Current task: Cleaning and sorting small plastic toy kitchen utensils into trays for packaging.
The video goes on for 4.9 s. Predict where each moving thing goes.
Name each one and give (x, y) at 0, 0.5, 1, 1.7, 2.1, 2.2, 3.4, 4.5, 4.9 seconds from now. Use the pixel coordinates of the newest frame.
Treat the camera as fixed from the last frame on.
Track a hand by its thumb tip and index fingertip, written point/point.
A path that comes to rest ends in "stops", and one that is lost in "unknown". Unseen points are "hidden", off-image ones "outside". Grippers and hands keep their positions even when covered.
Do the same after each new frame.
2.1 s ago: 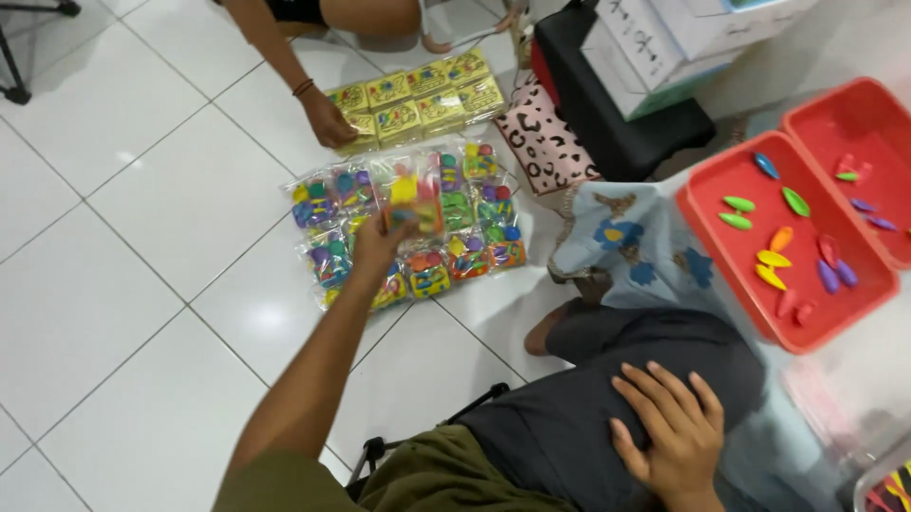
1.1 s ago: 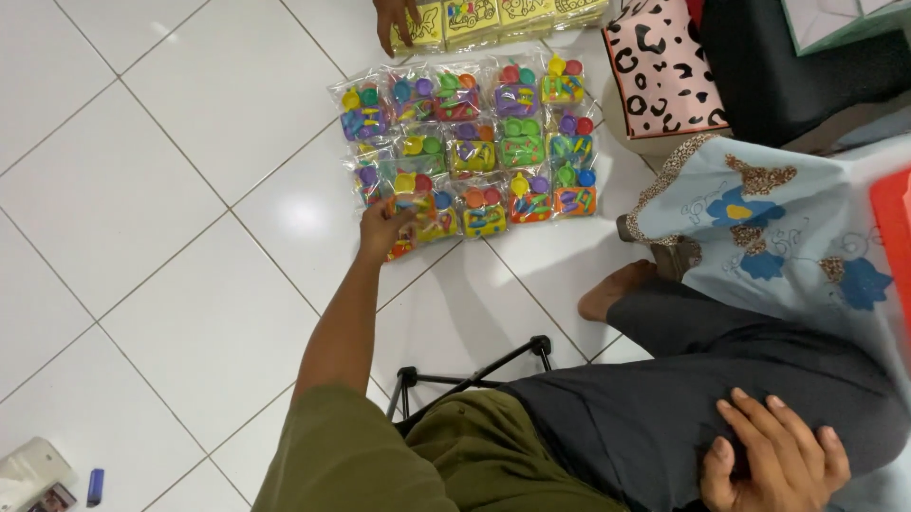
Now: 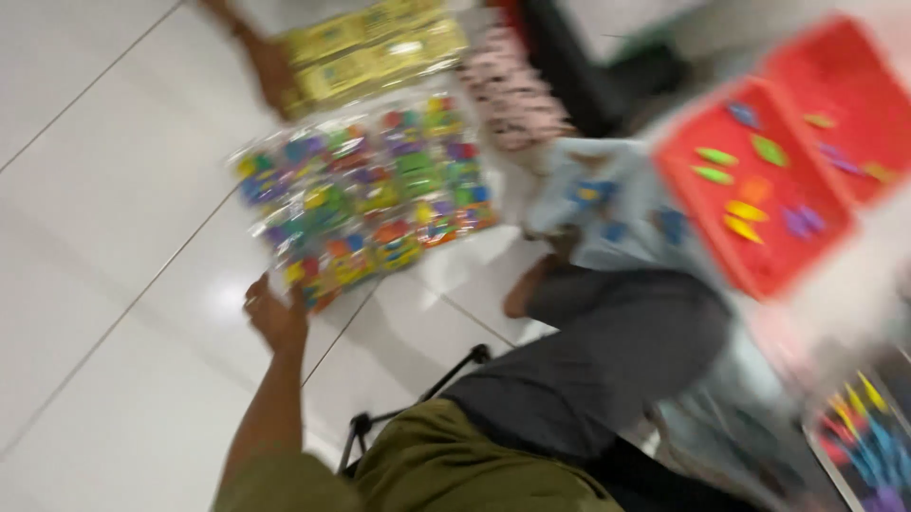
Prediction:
purple and grey cleaning cloth: (897, 311) (897, 311) (897, 311) (897, 311) (897, 311) (897, 311) (882, 304) (812, 388) (815, 384)
left hand: (307, 283)/(276, 276) (618, 254)/(633, 236) outside outside outside outside outside outside outside

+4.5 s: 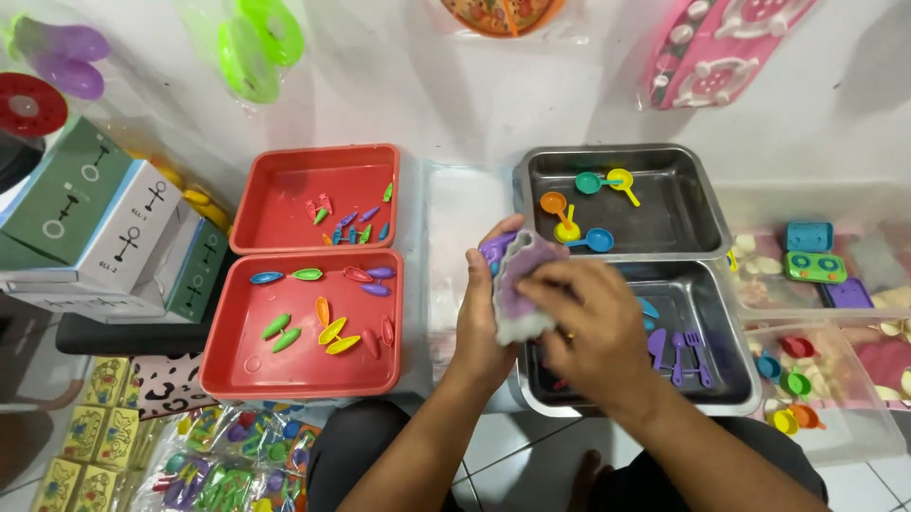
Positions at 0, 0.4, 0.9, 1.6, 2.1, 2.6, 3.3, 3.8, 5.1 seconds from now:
purple toy stove with yellow burners: (497, 253) (501, 270) (505, 290) (485, 264) (457, 269) (483, 256) (512, 305) (440, 255) (467, 271)
purple and grey cleaning cloth: (525, 284) (525, 284) (539, 268) (505, 303) (507, 302) (495, 299) (520, 274) (471, 313) (504, 275)
left hand: (461, 256)/(519, 218) (479, 266)/(537, 252) (475, 263)/(536, 243) (440, 255)/(498, 222) (408, 252)/(456, 205) (421, 263)/(499, 220) (477, 272)/(535, 292) (363, 243)/(431, 204) (421, 244)/(503, 221)
right hand: (539, 306)/(513, 287) (538, 308)/(524, 281) (559, 284)/(536, 261) (509, 327)/(494, 309) (525, 332)/(505, 297) (494, 337)/(482, 314) (533, 301)/(513, 261) (497, 356)/(460, 337) (512, 310)/(480, 275)

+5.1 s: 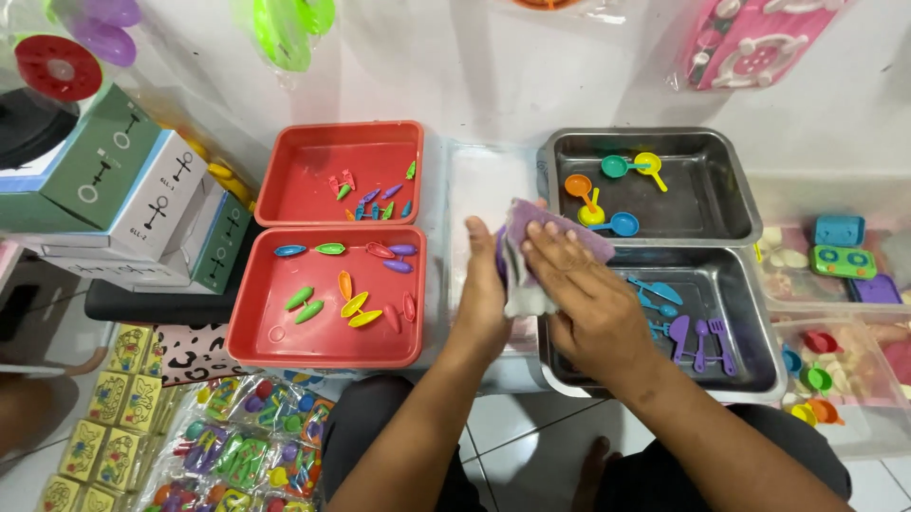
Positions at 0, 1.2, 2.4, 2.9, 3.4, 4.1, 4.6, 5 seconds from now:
purple toy stove with yellow burners: (503, 250) (486, 249) (515, 258) (507, 252) (513, 240) (513, 243) (503, 250) (484, 254)
purple and grey cleaning cloth: (541, 256) (525, 255) (536, 269) (530, 265) (531, 284) (529, 281) (512, 290) (504, 304)
left hand: (456, 221)/(538, 202) (440, 220)/(520, 196) (481, 226)/(544, 206) (485, 234)/(546, 206) (489, 239)/(536, 202) (481, 232)/(546, 206) (437, 226)/(527, 203) (416, 226)/(498, 197)
right hand: (546, 292)/(516, 255) (518, 308)/(505, 254) (547, 261)/(541, 246) (540, 273)/(541, 240) (539, 285)/(553, 236) (528, 285)/(528, 266) (521, 289)/(515, 281) (517, 300)/(515, 293)

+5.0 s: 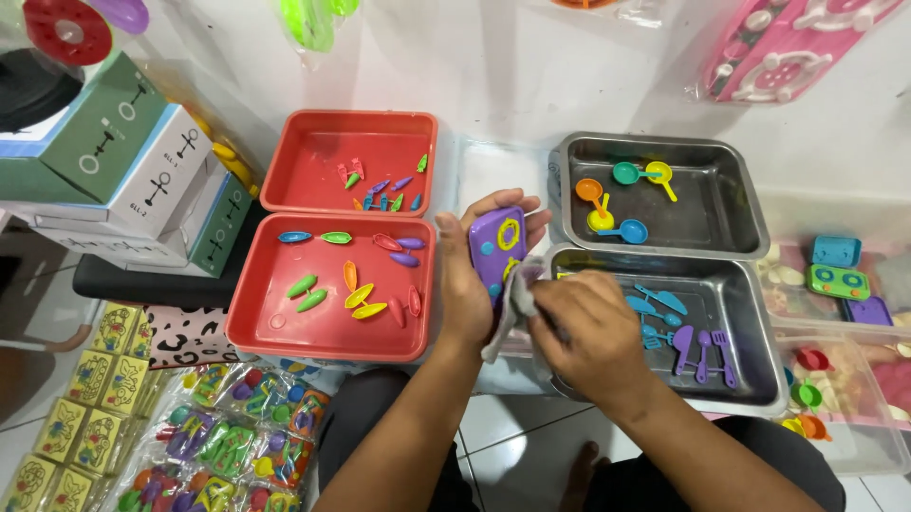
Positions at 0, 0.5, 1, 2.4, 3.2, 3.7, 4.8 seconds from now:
purple toy stove with yellow burners: (498, 250) (505, 246) (537, 267) (500, 240) (511, 246) (519, 250) (535, 234)
purple and grey cleaning cloth: (517, 303) (514, 316) (557, 292) (521, 291) (534, 263) (538, 269) (519, 264)
left hand: (432, 217)/(516, 194) (423, 229)/(524, 194) (495, 248)/(576, 217) (425, 219)/(488, 198) (505, 230)/(556, 230) (500, 213)/(542, 193) (452, 229)/(531, 188)
right hand: (529, 299)/(528, 292) (521, 307)/(515, 311) (570, 271)/(561, 271) (515, 325)/(494, 321) (538, 283)/(529, 265) (550, 268)/(550, 253) (513, 321)/(512, 261)

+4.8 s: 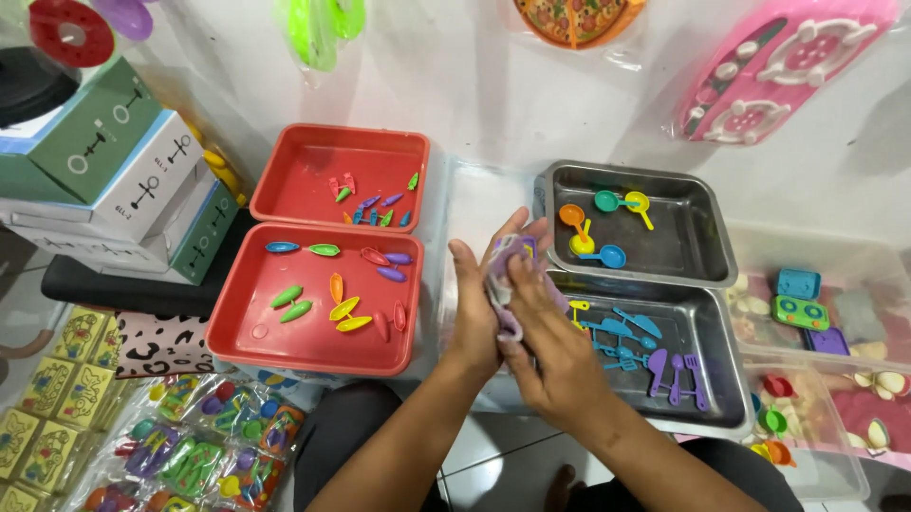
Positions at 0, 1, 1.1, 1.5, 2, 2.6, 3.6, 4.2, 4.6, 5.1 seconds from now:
purple toy stove with yellow burners: (524, 253) (522, 299) (523, 324) (516, 284) (510, 255) (490, 263) hidden (474, 247) (496, 265) (526, 325)
purple and grey cleaning cloth: (510, 282) (533, 257) (535, 258) (536, 253) (527, 285) (527, 279) (552, 254) (516, 275) (526, 288) (574, 268)
left hand: (446, 246)/(521, 210) (501, 233)/(551, 257) (506, 234)/(556, 280) (489, 228)/(542, 232) (463, 222)/(521, 207) (429, 226)/(499, 197) (471, 239)/(545, 218) (408, 224)/(472, 181) (459, 222)/(511, 191) (512, 248)/(562, 306)
right hand: (503, 336)/(503, 279) (546, 289)/(525, 260) (535, 296)/(510, 277) (563, 283)/(535, 259) (532, 305)/(503, 297) (536, 302)/(510, 295) (526, 283)/(506, 275) (491, 336)/(475, 327) (524, 317)/(514, 298) (549, 281)/(527, 273)

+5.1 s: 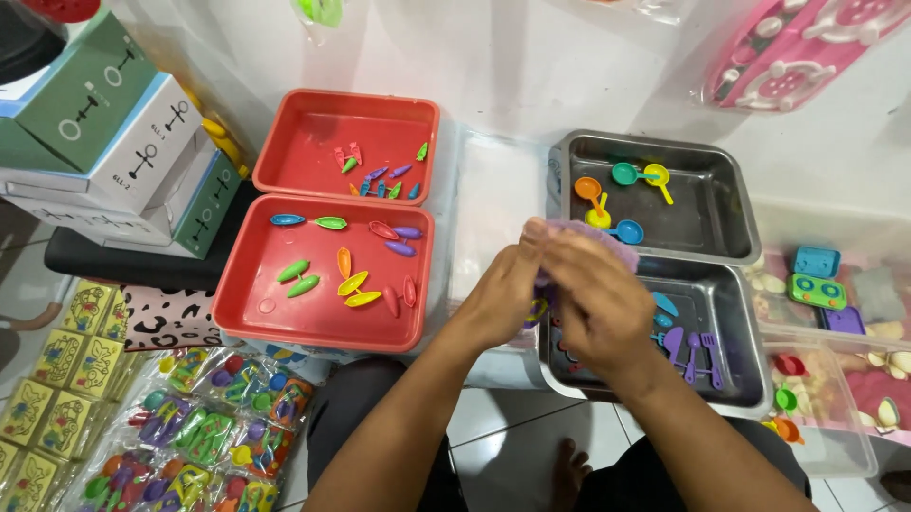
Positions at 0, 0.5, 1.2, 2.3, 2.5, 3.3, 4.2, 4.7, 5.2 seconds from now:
purple toy stove with yellow burners: (537, 304) (509, 244) (535, 216) (531, 253) (528, 249) (522, 248) (520, 266) (527, 255) (516, 247)
purple and grey cleaning cloth: (591, 245) (560, 228) (557, 300) (588, 272) (584, 274) (582, 279) (587, 279) (606, 236) (543, 275)
left hand: (524, 223)/(574, 285) (459, 187)/(533, 176) (499, 206)/(507, 160) (577, 256)/(568, 246) (569, 253)/(565, 244) (559, 249)/(559, 248) (567, 272)/(559, 241) (475, 191)/(541, 188) (472, 192)/(545, 189)
right hand: (564, 258)/(540, 249) (539, 271)/(509, 255) (554, 265)/(563, 227) (591, 270)/(593, 224) (599, 266)/(593, 240) (599, 264)/(593, 244) (593, 262)/(603, 239) (601, 241)/(617, 223) (557, 287)/(534, 264)

